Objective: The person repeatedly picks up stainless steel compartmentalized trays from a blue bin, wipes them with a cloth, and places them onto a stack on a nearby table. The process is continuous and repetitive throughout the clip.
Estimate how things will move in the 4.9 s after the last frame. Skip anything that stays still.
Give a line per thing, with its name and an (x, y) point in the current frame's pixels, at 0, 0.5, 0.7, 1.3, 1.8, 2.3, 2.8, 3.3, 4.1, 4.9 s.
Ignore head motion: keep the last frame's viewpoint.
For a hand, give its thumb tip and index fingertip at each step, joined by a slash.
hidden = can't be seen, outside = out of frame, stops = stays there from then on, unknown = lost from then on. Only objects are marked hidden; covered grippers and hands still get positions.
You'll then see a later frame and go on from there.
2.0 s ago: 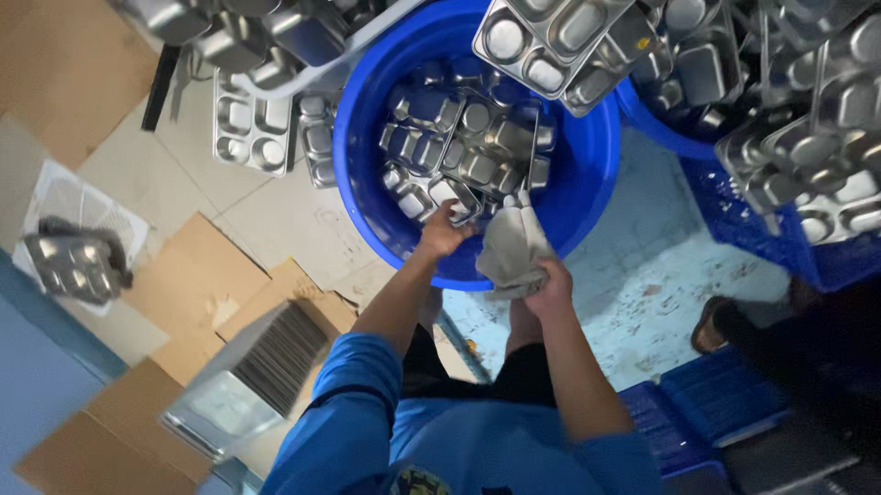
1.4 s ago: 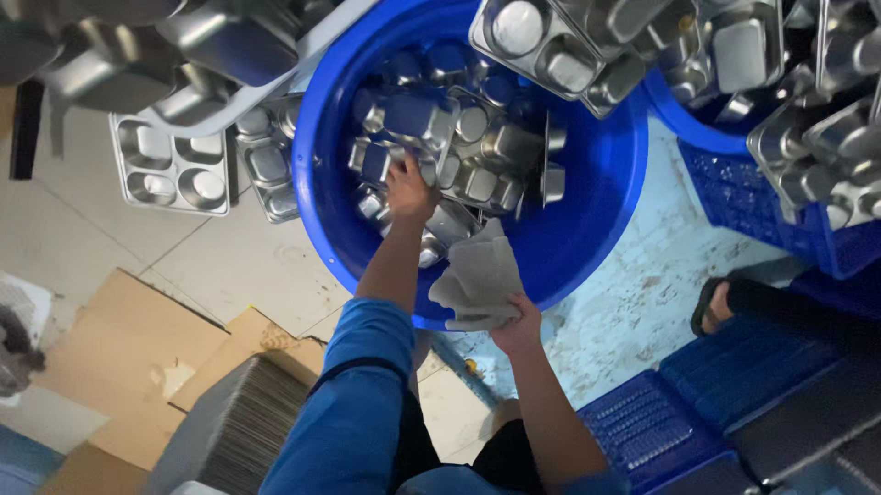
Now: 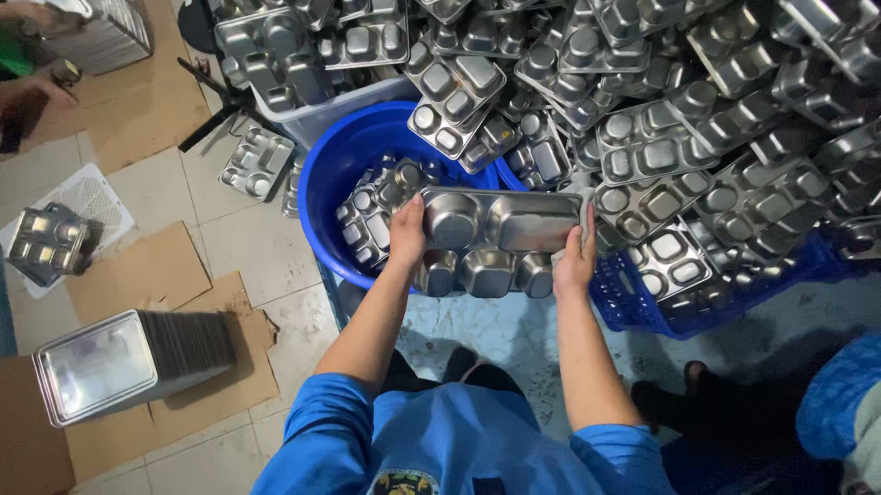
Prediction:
grey wiping cloth: (584, 213) (597, 204) (594, 193) (461, 143) (435, 159) (411, 173) (511, 187) (525, 121) (539, 79) (435, 115)
steel compartment tray: (498, 243) (515, 237) (514, 228) (427, 157) (379, 95) (407, 71) (463, 89) (526, 70) (521, 52) (424, 73)
left hand: (416, 198)/(433, 204) (433, 195)/(450, 203) (434, 188)/(452, 199) (419, 164)/(421, 179) (372, 181)/(365, 166) (339, 90)/(343, 76) (417, 103)/(414, 91) (481, 95)/(469, 75) (452, 70)/(462, 61) (346, 75)/(374, 71)
right hand: (578, 226)/(587, 204) (588, 217)/(598, 197) (578, 213)/(595, 193) (438, 179)/(450, 155) (435, 149)/(417, 142) (427, 141)/(423, 135) (519, 151)/(524, 162) (509, 201)/(510, 148) (504, 98)/(533, 74) (425, 100)/(436, 89)

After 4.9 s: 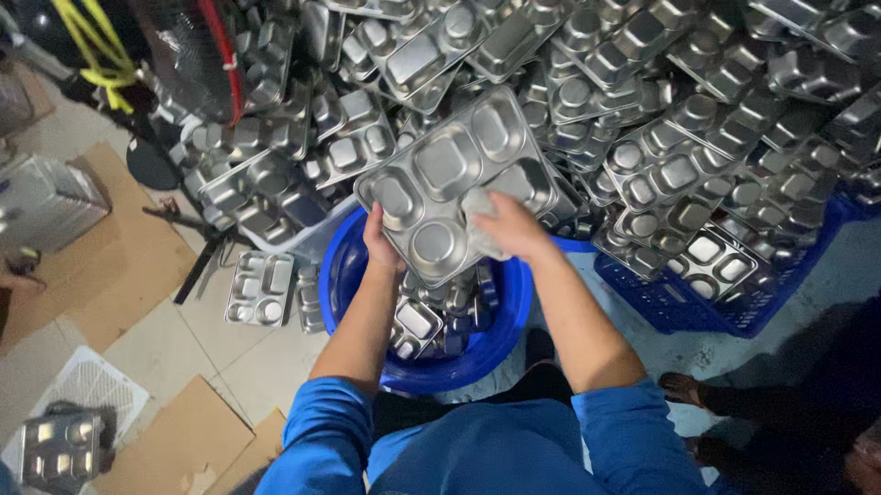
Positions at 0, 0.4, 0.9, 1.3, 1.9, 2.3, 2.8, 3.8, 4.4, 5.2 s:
grey wiping cloth: (483, 224) (488, 139) (504, 154) (533, 133) (531, 126) (521, 153) (481, 173) (426, 223) (532, 210) (538, 219)
steel compartment tray: (456, 183) (442, 194) (487, 212) (509, 204) (522, 177) (532, 178) (507, 196) (471, 218) (567, 208) (579, 213)
left hand: (377, 208)/(401, 192) (368, 215)/(391, 200) (435, 236)/(437, 212) (459, 229)/(461, 215) (494, 199)/(471, 169) (495, 201)/(475, 168) (448, 216)/(448, 191) (409, 231)/(420, 213) (514, 211)/(509, 189) (523, 216)/(515, 191)
right hand: (472, 215)/(475, 196) (449, 190)/(472, 118) (494, 180)/(509, 143) (511, 141)/(533, 122) (495, 189)/(510, 144) (506, 175)/(501, 157) (477, 194)/(493, 149) (433, 265)/(427, 212) (538, 278)/(529, 210) (555, 246)/(547, 230)

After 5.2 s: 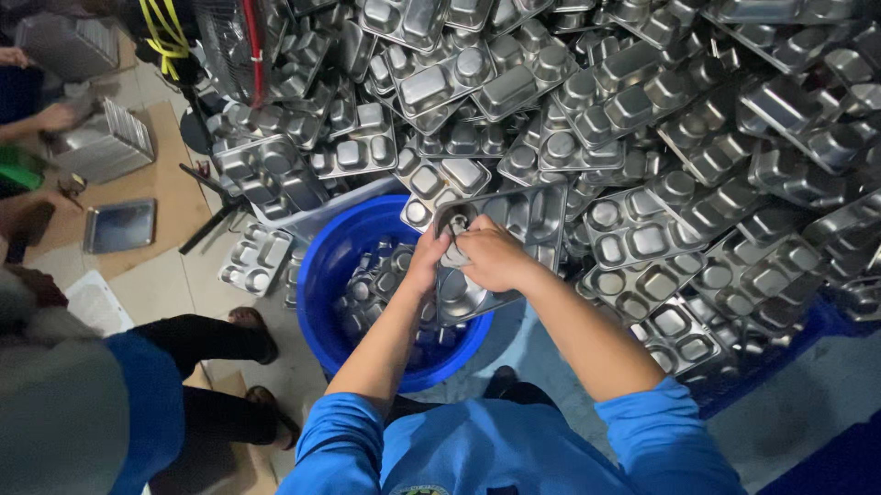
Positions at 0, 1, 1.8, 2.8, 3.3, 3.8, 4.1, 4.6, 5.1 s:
grey wiping cloth: (457, 242) (398, 313) outside outside (477, 316) (422, 429) (493, 406) (568, 409) outside
steel compartment tray: (501, 247) (233, 308) outside outside (284, 406) (323, 283) (358, 388) (414, 478) outside
left hand: (444, 236)/(453, 214) (248, 313)/(268, 284) (265, 473)/(282, 389) (314, 483)/(326, 387) (303, 405)/(326, 350) (343, 288)/(363, 234) (356, 361)/(380, 306) (371, 439)/(389, 382) outside
right hand: (466, 271)/(464, 255) (399, 336)/(408, 306) outside/(482, 479) outside/(460, 494) (501, 326)/(512, 307) (450, 443)/(447, 413) (521, 426)/(523, 398) (602, 423)/(604, 396) outside

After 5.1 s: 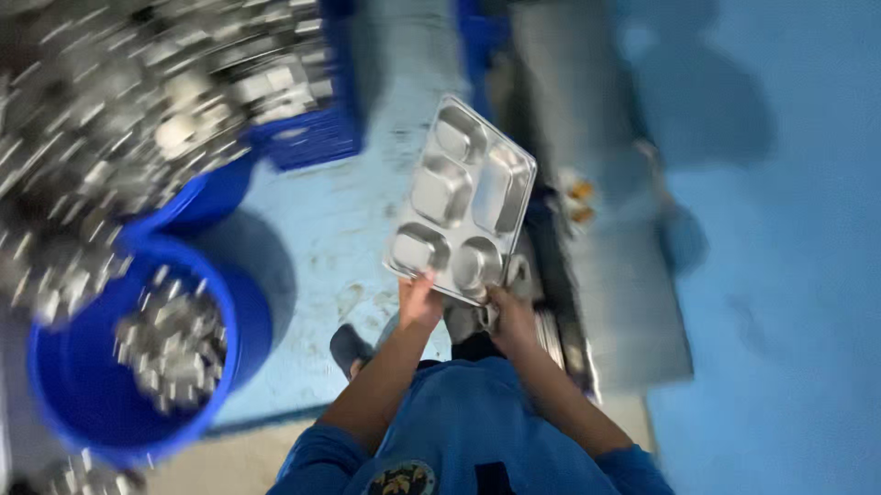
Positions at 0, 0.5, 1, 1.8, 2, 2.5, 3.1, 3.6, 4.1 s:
grey wiping cloth: (496, 300) (739, 324) (778, 330) (422, 331) (365, 396) (239, 472) (247, 378) (258, 286) (253, 289)
steel compartment tray: (461, 201) (668, 274) (691, 269) (662, 327) hidden hidden hidden hidden hidden
steel compartment tray: hidden hidden hidden hidden (181, 343) (181, 343) (181, 343) (182, 309) (207, 336)
left hand: (431, 274)/(417, 241) (594, 299)/(589, 273) (630, 311)/(623, 294) (419, 343)/(356, 331) (348, 421)/(332, 400) (255, 489)/(243, 472) (231, 409)/(230, 403) (220, 309)/(213, 318) (256, 317)/(244, 305)
right hand: (492, 290)/(485, 284) (714, 328)/(725, 331) (756, 335)/(786, 331) (434, 328)/(424, 323) (370, 363)/(359, 357) (255, 457)/(247, 448) (247, 370)/(237, 376) (271, 282)/(262, 291) (256, 288)/(253, 292)

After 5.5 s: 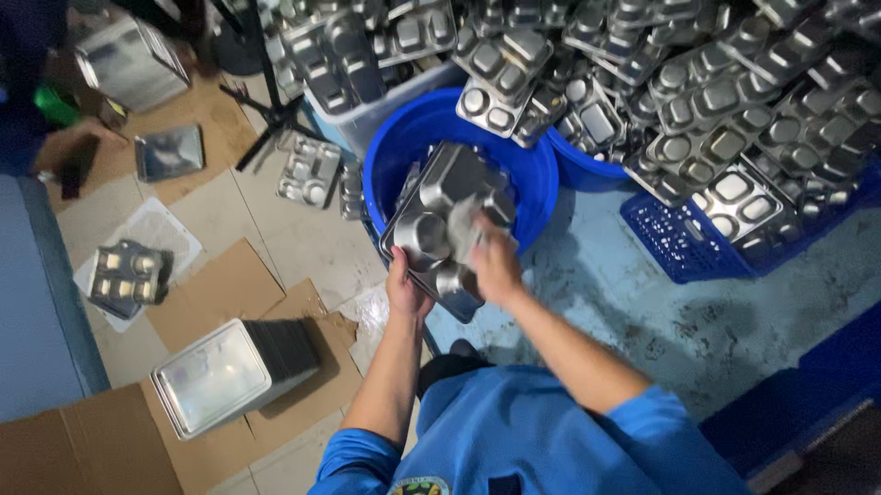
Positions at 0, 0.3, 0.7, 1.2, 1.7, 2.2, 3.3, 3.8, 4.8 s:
grey wiping cloth: (469, 227) (519, 222) (576, 210) (658, 258) (737, 304) (780, 218) (596, 123) (489, 130) (529, 205)
steel compartment tray: (449, 231) (490, 207) (573, 182) (695, 229) (745, 187) (769, 206) (545, 168) (509, 134) (554, 137)
left hand: (392, 245)/(420, 228) (411, 229)/(444, 208) (557, 223)/(560, 224) (714, 306)/(726, 271) (657, 224)/(664, 209) (661, 242)/(669, 223) (466, 190)/(472, 174) (446, 143)/(447, 118) (477, 166)/(478, 149)
right hand: (473, 253)/(476, 221) (532, 248)/(529, 217) (578, 229)/(561, 220) (718, 253)/(702, 248) (740, 253)/(745, 252) (721, 252)/(758, 214) (567, 128)/(577, 109) (469, 152)/(489, 112) (503, 253)/(506, 214)

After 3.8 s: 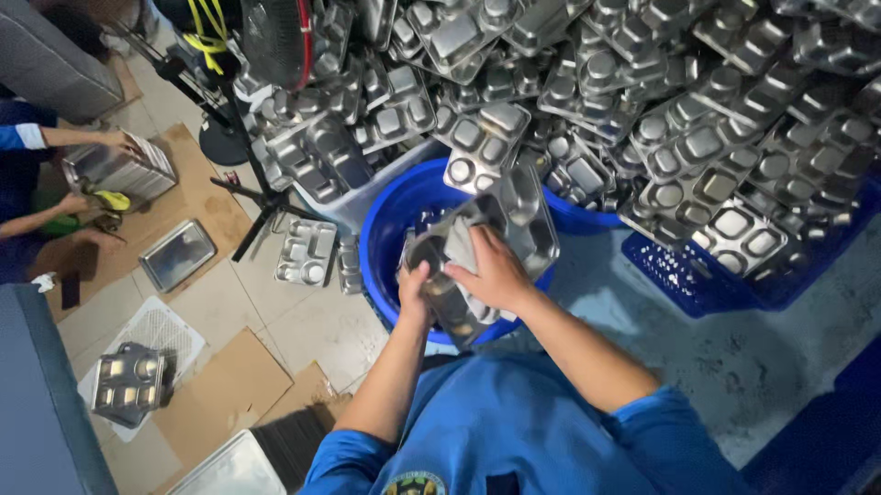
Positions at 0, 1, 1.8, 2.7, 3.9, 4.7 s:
grey wiping cloth: (464, 247) (513, 307) (637, 347) (644, 381) outside outside
steel compartment tray: (480, 254) (525, 253) (699, 314) (601, 291) (684, 396) outside
left hand: (425, 261)/(426, 233) (457, 278)/(458, 258) (618, 358)/(575, 314) (508, 336)/(528, 322) (618, 329)/(623, 325) outside
right hand: (446, 270)/(463, 230) (491, 359)/(492, 318) (611, 407)/(615, 360) (651, 338)/(629, 315) (736, 480)/(733, 479) outside

